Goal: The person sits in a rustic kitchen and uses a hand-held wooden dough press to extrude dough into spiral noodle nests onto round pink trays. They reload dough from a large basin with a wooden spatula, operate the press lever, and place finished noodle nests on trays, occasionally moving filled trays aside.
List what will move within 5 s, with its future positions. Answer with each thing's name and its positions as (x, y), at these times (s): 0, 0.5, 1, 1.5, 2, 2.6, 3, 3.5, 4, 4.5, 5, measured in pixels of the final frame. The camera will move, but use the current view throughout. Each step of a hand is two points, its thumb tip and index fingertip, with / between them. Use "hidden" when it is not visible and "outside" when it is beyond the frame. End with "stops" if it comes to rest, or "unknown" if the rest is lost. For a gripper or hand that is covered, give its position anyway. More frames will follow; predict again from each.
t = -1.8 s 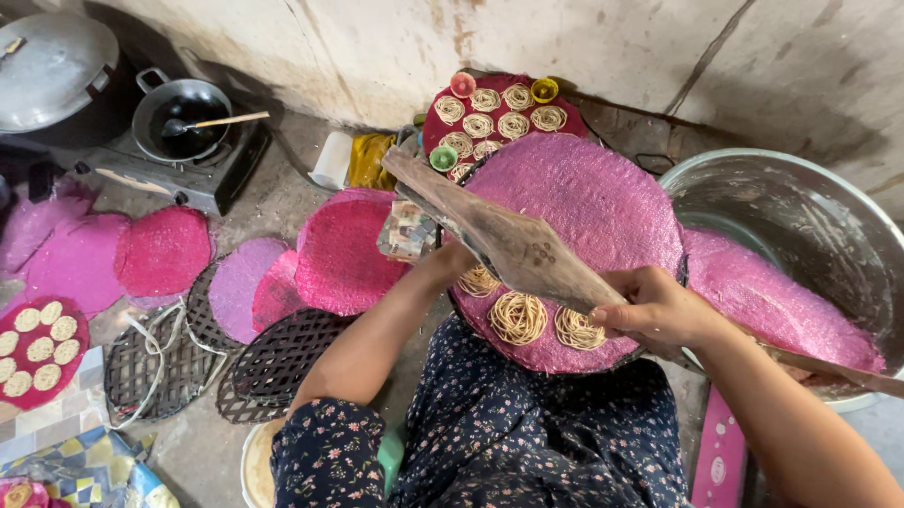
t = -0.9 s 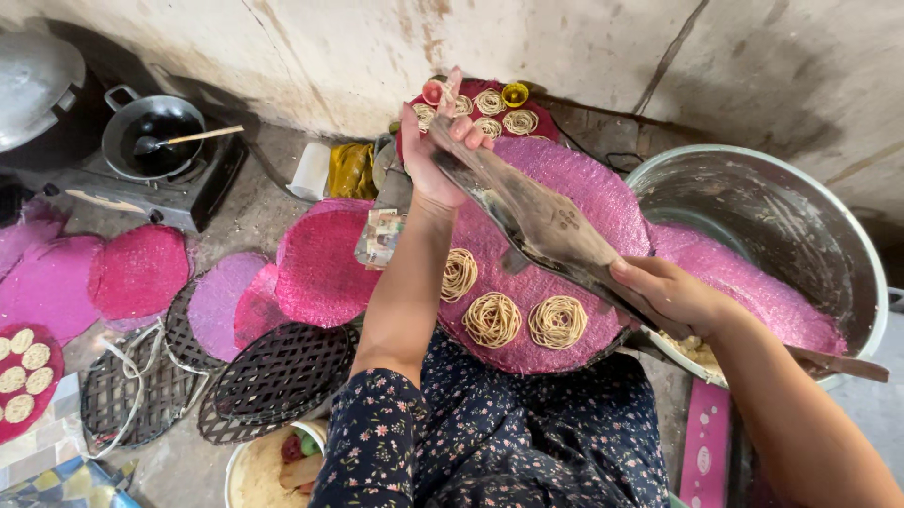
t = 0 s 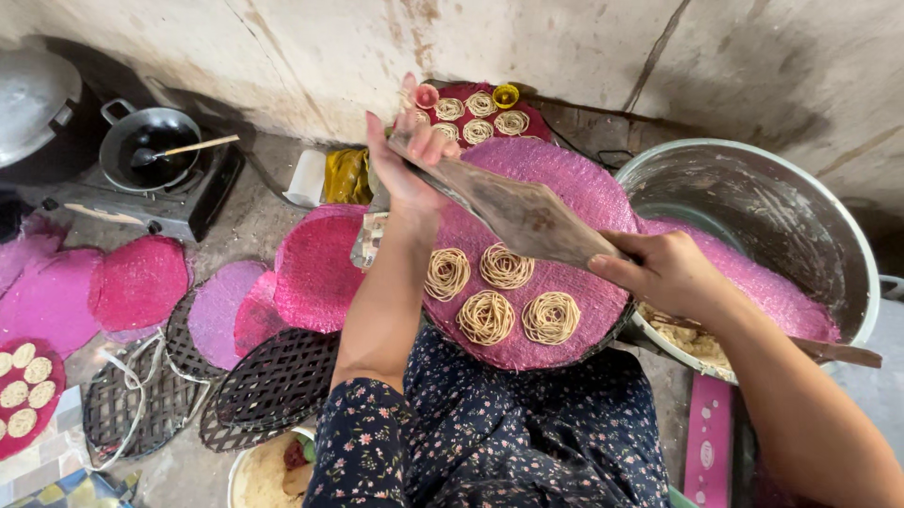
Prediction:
wooden press plunger with white peg: (525, 217) (544, 256) (562, 227) (644, 234) (801, 344) (810, 408) (882, 345) (751, 308) (675, 338) (665, 335) (666, 352)
wooden press barrel with handles: (514, 237) (528, 269) (545, 243) (613, 247) (737, 323) (743, 371) (680, 342) (610, 275) (604, 279) (600, 290) (609, 296)
long wooden spatula: (798, 346) (798, 346) (798, 346) (798, 346) (798, 346) (798, 346) (798, 346) (795, 338) (792, 343) (734, 343) (727, 346)
left hand: (361, 118)/(407, 81) (408, 153)/(460, 136) (518, 228)/(516, 237) (537, 219)/(542, 195) (721, 333)/(705, 323) (706, 379)/(704, 371) (700, 365)/(711, 340) (671, 291)/(663, 262) (634, 301)/(640, 274) (630, 318)/(632, 289) (640, 332)/(635, 292)
right hand: (590, 268)/(598, 243) (603, 303)/(606, 281) (618, 289)/(619, 273) (684, 315)/(659, 302) (775, 330)/(807, 291) (836, 338)/(859, 297) outside (751, 338)/(765, 318) (807, 352)/(790, 349) (740, 361)/(738, 360) (706, 351)/(717, 353)

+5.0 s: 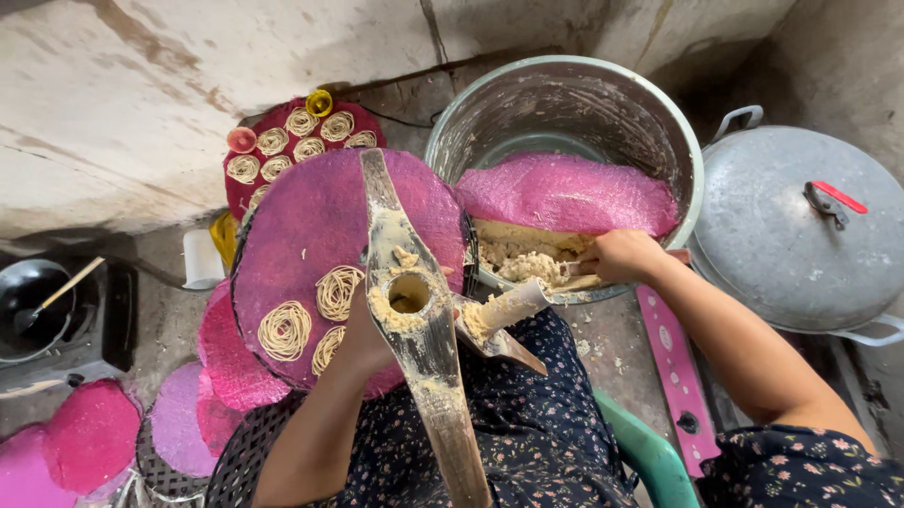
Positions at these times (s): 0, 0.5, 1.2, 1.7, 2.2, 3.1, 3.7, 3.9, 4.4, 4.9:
wooden press plunger with white peg: (483, 322) (531, 287) (541, 269) (525, 280) (540, 254) (526, 268) (529, 275) (542, 283) (537, 291) (535, 295)
wooden press barrel with handles: (408, 295) (479, 227) (501, 206) (516, 210) (475, 184) (492, 192) (486, 196) (495, 195) (519, 206) (505, 203)
long wooden spatula: (586, 262) (634, 177) (574, 204) (606, 193) (609, 185) (574, 238) (588, 233) (602, 204) (596, 211) (589, 214)
left hand: (449, 317)/(436, 277) (485, 253)/(479, 230) (502, 229)/(489, 210) (523, 233)/(502, 212) (489, 191)/(484, 173) (494, 199)/(495, 189) (503, 199)/(501, 180) (505, 200)/(511, 185) (516, 220)/(516, 207) (508, 215)/(514, 200)
right hand: (575, 273)/(590, 267) (658, 191)/(642, 179) (560, 213)/(561, 203) (589, 204)/(602, 192) (617, 200)/(623, 206) (575, 243)/(600, 229) (595, 234)/(615, 232) (601, 217)/(625, 216) (602, 218)/(619, 215) (589, 223)/(610, 226)

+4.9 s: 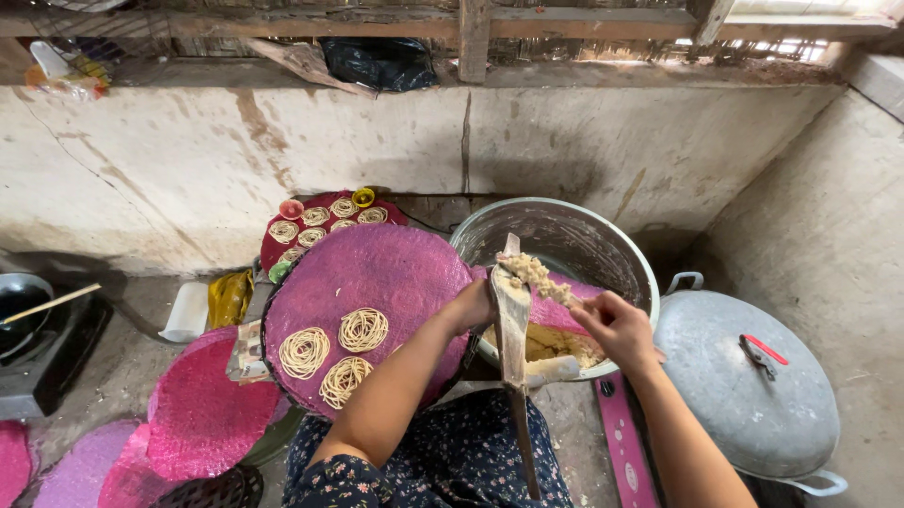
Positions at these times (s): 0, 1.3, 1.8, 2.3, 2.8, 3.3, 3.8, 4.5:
wooden press plunger with white peg: (525, 375) (475, 363) (450, 339) (506, 300) (480, 252) (460, 279) (468, 286) (465, 297)
wooden press barrel with handles: (511, 292) (401, 383) (426, 353) (400, 321) (441, 276) (434, 299) (437, 301) (434, 310)
long wooden spatula: (579, 306) (568, 351) (568, 351) (568, 351) hidden hidden hidden hidden
left hand: (513, 301)/(518, 292) (415, 397)/(407, 353) (433, 362)/(418, 333) (321, 219)/(350, 135) (349, 159)/(380, 165) (329, 190)/(351, 202) (322, 192)/(343, 205) (335, 212)/(376, 219)
right hand: (577, 317)/(593, 324) (468, 419)/(491, 321) (449, 409)/(463, 309) (547, 371)/(477, 368) (536, 298)/(505, 310) (514, 321)/(500, 330) (522, 337)/(514, 328) (518, 358)/(503, 330)

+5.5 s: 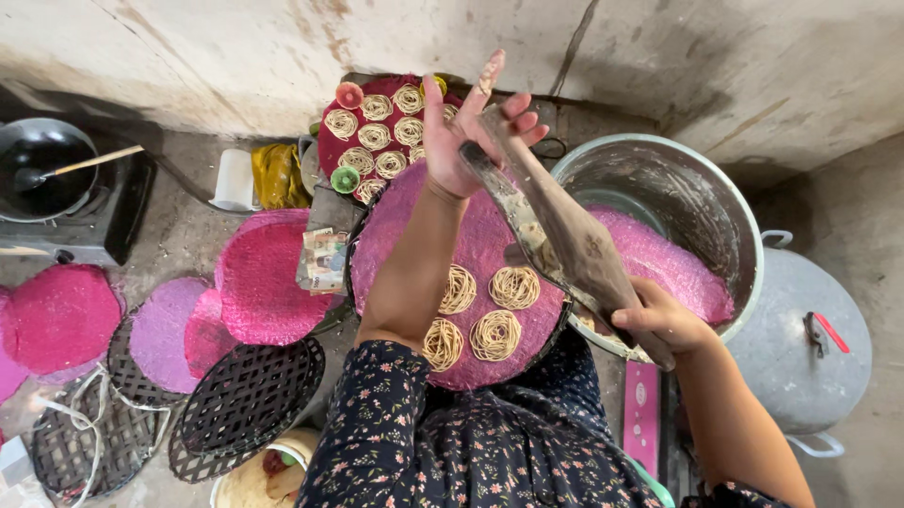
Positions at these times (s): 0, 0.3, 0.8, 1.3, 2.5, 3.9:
wooden press plunger with white peg: (583, 247) (546, 219) (514, 220) (511, 222) (569, 217) (559, 229)
wooden press barrel with handles: (544, 254) (515, 230) (497, 237) (497, 238) (546, 229) (544, 242)
left hand: (428, 88)/(506, 67) (397, 82)/(460, 59) (362, 95)/(417, 69) (343, 93)/(399, 68) (453, 104)/(499, 98) (445, 100)/(474, 70)
right hand: (623, 321)/(594, 300) (576, 262)/(559, 262) (560, 277)/(554, 268) (552, 279)/(547, 251) (612, 273)/(584, 268) (598, 272)/(597, 246)

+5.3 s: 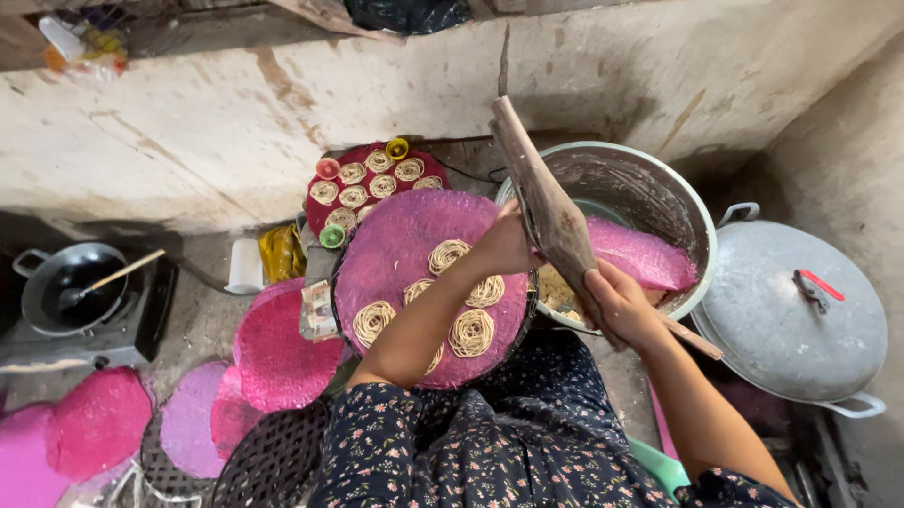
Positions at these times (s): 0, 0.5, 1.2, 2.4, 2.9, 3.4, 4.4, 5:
wooden press plunger with white peg: (562, 229) (609, 312) (716, 287) (566, 319) (565, 316) (580, 318) (575, 301) (573, 311)
wooden press barrel with handles: (540, 237) (600, 304) (551, 304) (521, 296) (524, 298) (545, 288) (558, 237) (580, 247)
long wooden spatula: (664, 322) (664, 322) (664, 322) (645, 297) (663, 315) (716, 278) (705, 226) (663, 237)
left hand: (547, 237)/(541, 213) (603, 324)/(595, 317) (564, 313)/(562, 300) (541, 316)/(530, 283) (538, 314)/(528, 280) (545, 304)/(544, 279) (559, 255)/(550, 245) (574, 255)/(565, 250)
right hand: (592, 273)/(578, 274) (598, 322)/(599, 281) (814, 284)/(861, 274) (659, 301)/(666, 309) (668, 320)/(680, 323) (723, 288)/(723, 279) (686, 229)/(688, 223) (640, 244)/(645, 237)

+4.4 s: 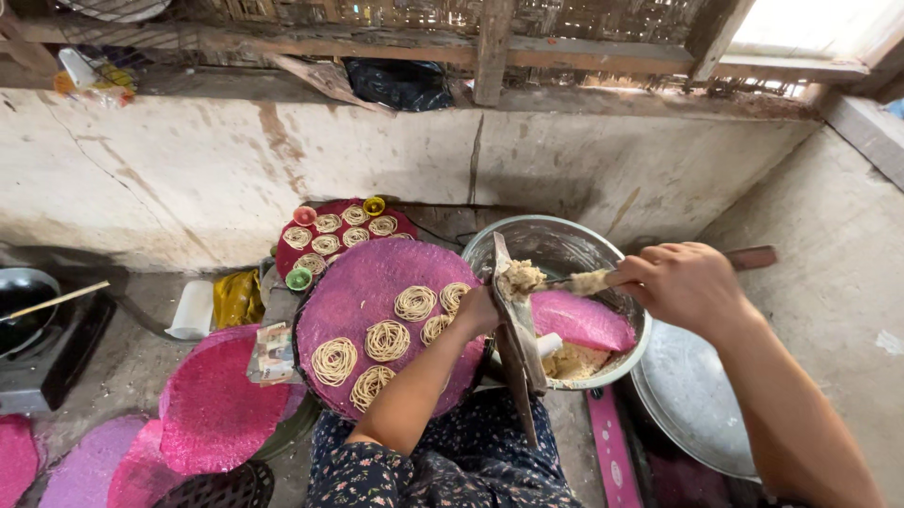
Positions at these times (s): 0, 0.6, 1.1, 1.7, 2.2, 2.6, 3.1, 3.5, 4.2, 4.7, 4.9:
wooden press plunger with white peg: (525, 356) (523, 365) (525, 363) (517, 359) (525, 367) (518, 370) (520, 350) (528, 356) (480, 370) (447, 347) (449, 365)
wooden press barrel with handles: (513, 294) (532, 305) (525, 305) (510, 295) (525, 306) (522, 306) (507, 287) (512, 287) (384, 307) (400, 365) (419, 382)
long wooden spatula: (629, 275) (599, 288) (627, 273) (635, 268) (614, 282) (597, 291) (576, 324) (580, 319) (568, 360) stops
left hand: (513, 310)/(505, 301) (527, 311)/(518, 307) (522, 315)/(516, 314) (514, 302)/(509, 300) (526, 312)/(519, 309) (521, 312)/(513, 309) (515, 291)/(510, 286) (513, 290)/(510, 279) (429, 334)/(429, 298) (414, 379)/(408, 345) (425, 399)/(414, 369)
right hand: (617, 282)/(618, 277) (581, 297)/(585, 290) (616, 280)/(620, 275) (615, 284)/(625, 273) (604, 294)/(613, 282) (591, 301)/(594, 290) (574, 329)/(587, 322) (572, 322)/(585, 317) (535, 362)/(466, 377) (453, 399)/(462, 318) (450, 413)/(456, 339)

